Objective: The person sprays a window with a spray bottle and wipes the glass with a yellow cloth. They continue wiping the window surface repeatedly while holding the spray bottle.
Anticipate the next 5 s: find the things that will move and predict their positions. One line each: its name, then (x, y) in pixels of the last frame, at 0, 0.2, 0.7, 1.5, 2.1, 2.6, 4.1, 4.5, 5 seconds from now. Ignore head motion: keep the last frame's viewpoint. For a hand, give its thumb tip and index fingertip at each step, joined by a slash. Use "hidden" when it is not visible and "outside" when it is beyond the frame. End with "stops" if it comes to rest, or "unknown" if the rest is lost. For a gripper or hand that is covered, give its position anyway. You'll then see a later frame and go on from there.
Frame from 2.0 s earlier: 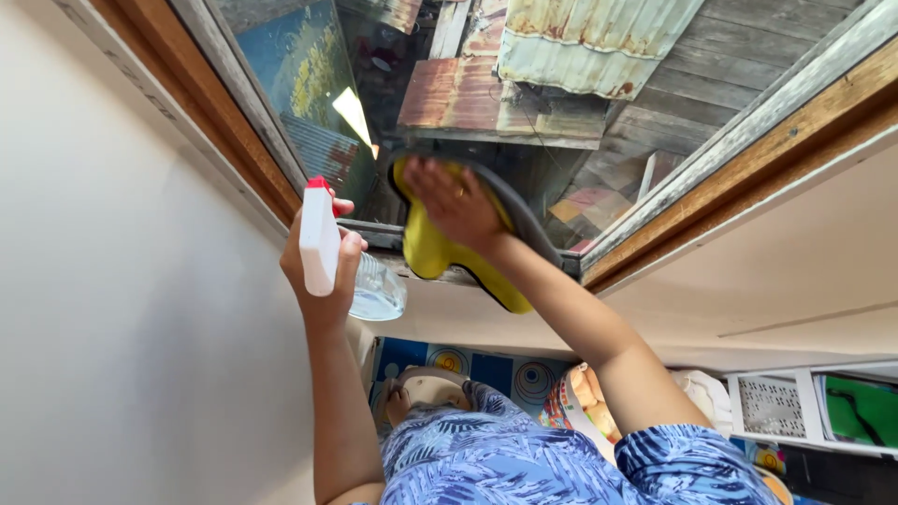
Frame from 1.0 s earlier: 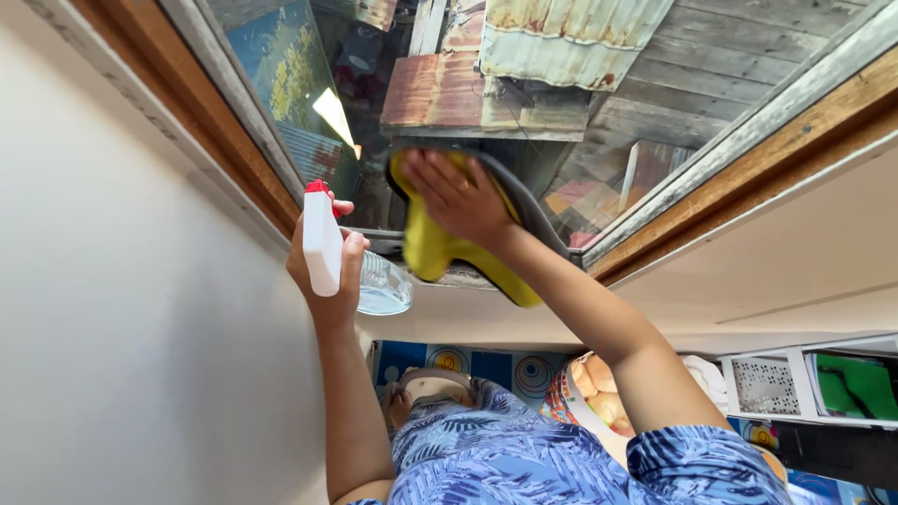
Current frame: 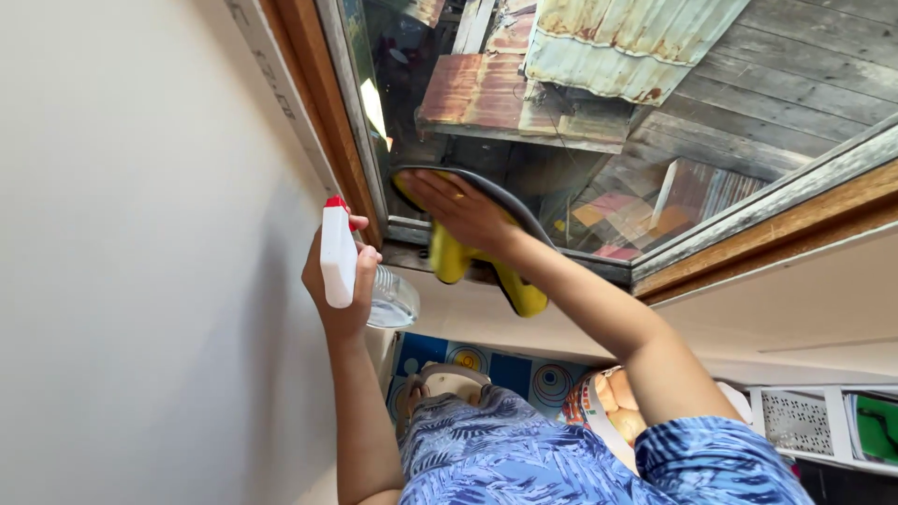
clear spray bottle with white and red head: (347, 272) (341, 270) (328, 254) (324, 245) (331, 231) (395, 215) (475, 222) (482, 226) (535, 228)
yellow cloth with grey backing: (474, 236) (494, 221) (446, 218) (458, 232) (474, 231) (554, 190) (710, 172) (638, 257) (741, 198)
left hand: (370, 245)/(346, 211) (364, 243)/(340, 208) (349, 233)/(327, 196) (349, 223)/(331, 183) (361, 208)/(339, 168) (418, 197)/(412, 159) (502, 206)/(500, 172) (509, 209)/(504, 175) (568, 217)/(572, 185)
right hand: (443, 203)/(403, 185) (468, 179)/(437, 154) (411, 176)/(370, 150) (434, 198)/(404, 176) (452, 202)/(424, 177) (535, 145)/(584, 93) (734, 97)/(892, 75) (665, 215)/(737, 211) (784, 141)/outside

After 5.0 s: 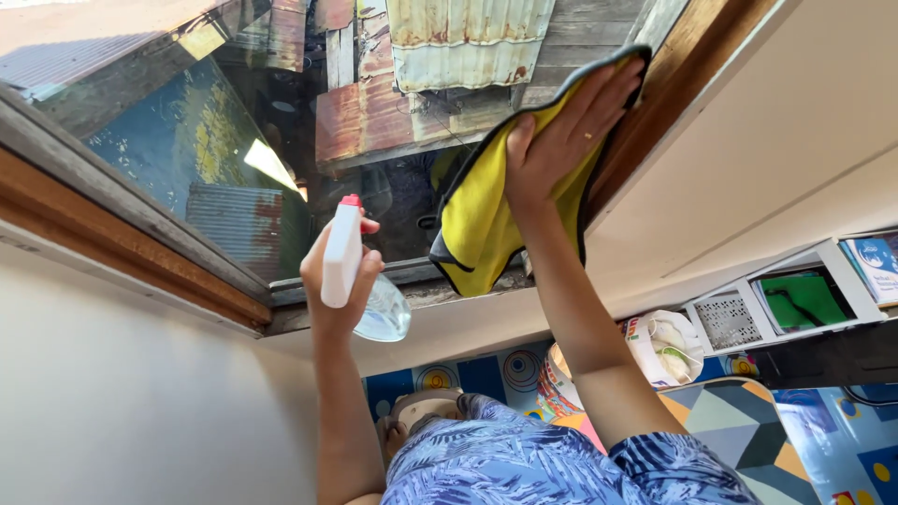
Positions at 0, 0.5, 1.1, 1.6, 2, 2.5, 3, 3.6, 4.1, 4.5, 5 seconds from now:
clear spray bottle with white and red head: (348, 274) (367, 277) (345, 283) (338, 293) (322, 296) (328, 277) (318, 287) (278, 294) (239, 292) (196, 301) (182, 295)
yellow cloth with grey backing: (522, 180) (498, 252) (531, 135) (495, 254) (509, 203) (464, 163) (506, 141) (460, 221) (372, 198) (433, 209) (356, 246)
left hand: (376, 252)/(369, 219) (396, 257)/(385, 221) (372, 261)/(355, 225) (363, 268)/(345, 236) (344, 270)/(329, 240) (350, 251)/(338, 225) (341, 261)/(328, 233) (302, 268)/(282, 229) (267, 272)/(237, 226) (224, 280)/(198, 233) (206, 273)/(176, 235)
right hand: (531, 120)/(608, 73) (492, 219)/(532, 186) (537, 59)/outside (486, 227)/(518, 195) (499, 160)/(568, 107) (421, 118)/(467, 64) (494, 85)/(583, 18) (427, 181)/(461, 126) (331, 161)/(348, 98) (413, 165)/(474, 114) (324, 217)/(337, 169)

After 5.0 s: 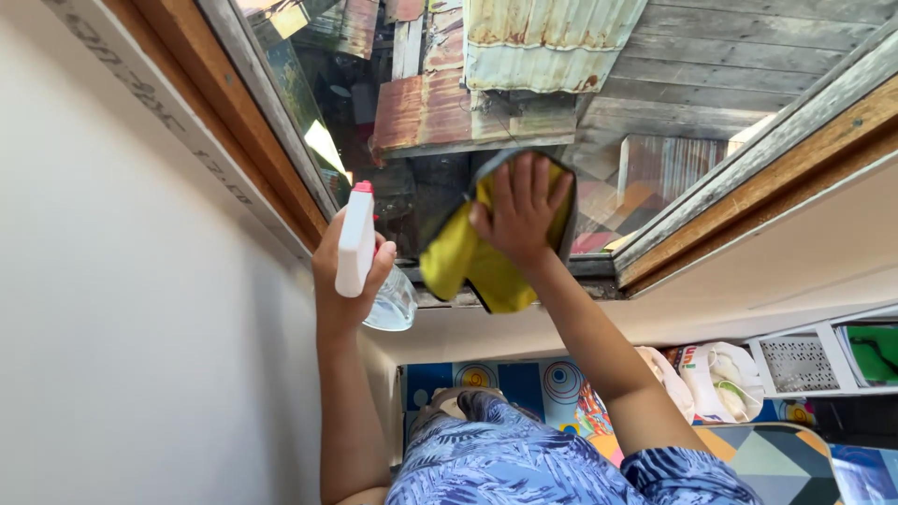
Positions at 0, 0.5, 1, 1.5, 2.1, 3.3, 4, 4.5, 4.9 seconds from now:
clear spray bottle with white and red head: (362, 261) (376, 261) (391, 268) (383, 271) (374, 281) (351, 284) (337, 252) (314, 221) (297, 246)
yellow cloth with grey backing: (501, 236) (589, 173) (593, 222) (521, 243) (535, 203) (558, 242) (534, 253) (556, 209) (523, 161)
left hand: (386, 244)/(362, 203) (407, 250)/(367, 207) (430, 252)/(403, 221) (408, 249)/(400, 214) (406, 269)/(385, 219) (379, 271)/(354, 222) (370, 230)/(348, 184) (343, 203)/(342, 164) (325, 226)/(312, 168)
right hand: (472, 204)/(498, 159) (563, 111)/(666, 48) (565, 191)/(629, 141) (487, 218)/(501, 181) (514, 158)/(582, 101) (558, 204)/(625, 166) (504, 223)/(540, 189) (557, 163)/(631, 132) (496, 109)/(579, 41)

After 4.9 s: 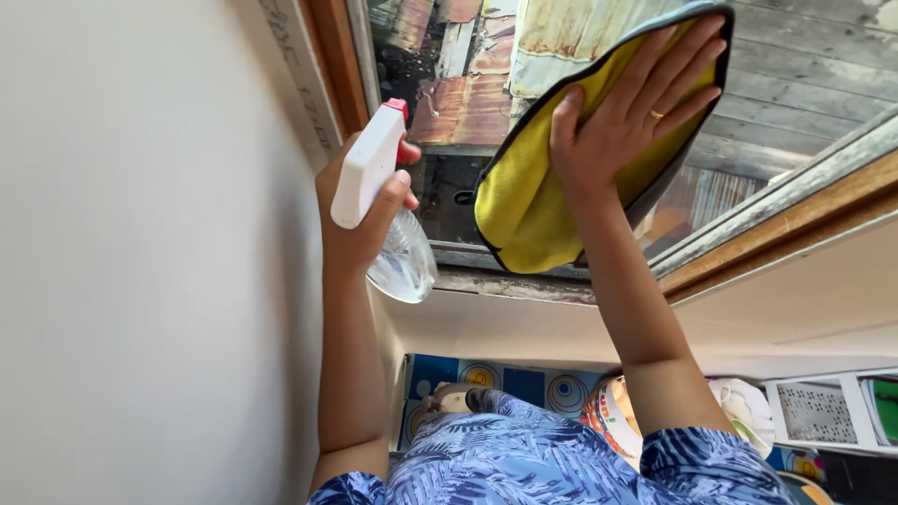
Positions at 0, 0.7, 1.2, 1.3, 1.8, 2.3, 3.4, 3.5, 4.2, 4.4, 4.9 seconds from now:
clear spray bottle with white and red head: (372, 189) (346, 245) (342, 270) (346, 270) (364, 267) (358, 272) (352, 286) stops
yellow cloth with grey backing: (589, 143) (481, 179) (453, 221) (456, 210) (461, 221) (464, 169) (483, 247) (487, 228) (484, 244) (487, 185) (483, 256)
left hand: (400, 174)/(397, 118) (373, 225)/(362, 170) (368, 252)/(364, 201) (372, 253)/(365, 200) (395, 245)/(384, 207) (388, 250)/(380, 212) (379, 263)/(368, 225) stops
right hand: (572, 90)/(666, 32) (416, 140)/(431, 75) (402, 188)/(396, 146) (405, 170)/(404, 126) (403, 179)/(380, 142) (409, 122)/(406, 53) (444, 212)/(419, 186) (439, 191)/(424, 157) (448, 208)/(424, 183) (440, 135)/(440, 81) (442, 222)/(426, 204)

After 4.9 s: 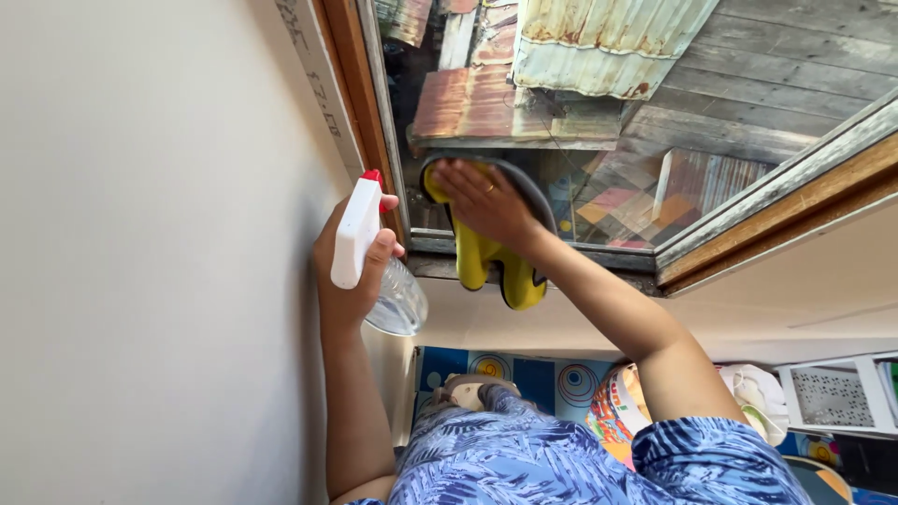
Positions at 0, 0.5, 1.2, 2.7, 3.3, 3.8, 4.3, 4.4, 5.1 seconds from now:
clear spray bottle with white and red head: (361, 252) (364, 252) (372, 256) (426, 205) (523, 202) (580, 212) (574, 214) (567, 216) (576, 210)
yellow cloth with grey backing: (491, 227) (460, 187) (466, 138) (450, 170) (440, 185) (429, 173) (431, 214) stops
left hand: (387, 230)/(374, 184) (389, 228)/(375, 187) (403, 231)/(385, 195) (451, 182)/(425, 150) (485, 206)/(452, 129) (456, 131)/(430, 98) (440, 177)/(412, 157) (447, 184)/(418, 164) (458, 174)/(431, 152)
right hand: (449, 196)/(433, 176) (403, 138)/(384, 100) (414, 79)/(435, 13) (430, 240)/(432, 197) (493, 218)/(506, 206) (553, 226)/(562, 163) (547, 243)/(548, 172) (542, 247)/(541, 180) (548, 217)/(540, 183)

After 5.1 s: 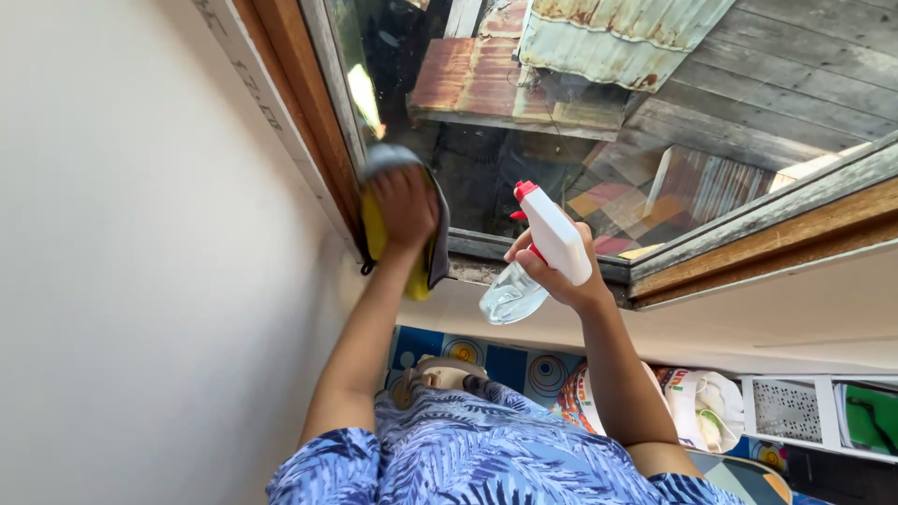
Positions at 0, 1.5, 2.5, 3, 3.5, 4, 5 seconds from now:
clear spray bottle with white and red head: (544, 254) (615, 276) (600, 279) (590, 284) (590, 273) (571, 264) (543, 265)
yellow cloth with grey backing: (404, 220) (435, 217) (443, 188) (439, 229) (459, 206) (430, 172) (403, 197)
left hand: (436, 182)/(409, 157) (490, 197)/(468, 158) (483, 143)/(439, 98) (478, 201)/(450, 166) (515, 181)/(510, 135) (480, 134)/(452, 79) (440, 160)/(403, 109)
right hand: (514, 258)/(511, 219) (582, 275)/(567, 271) (568, 280)/(568, 229) (558, 283)/(556, 236) (559, 268)/(556, 223) (545, 259)/(544, 214) (517, 264)/(506, 227)

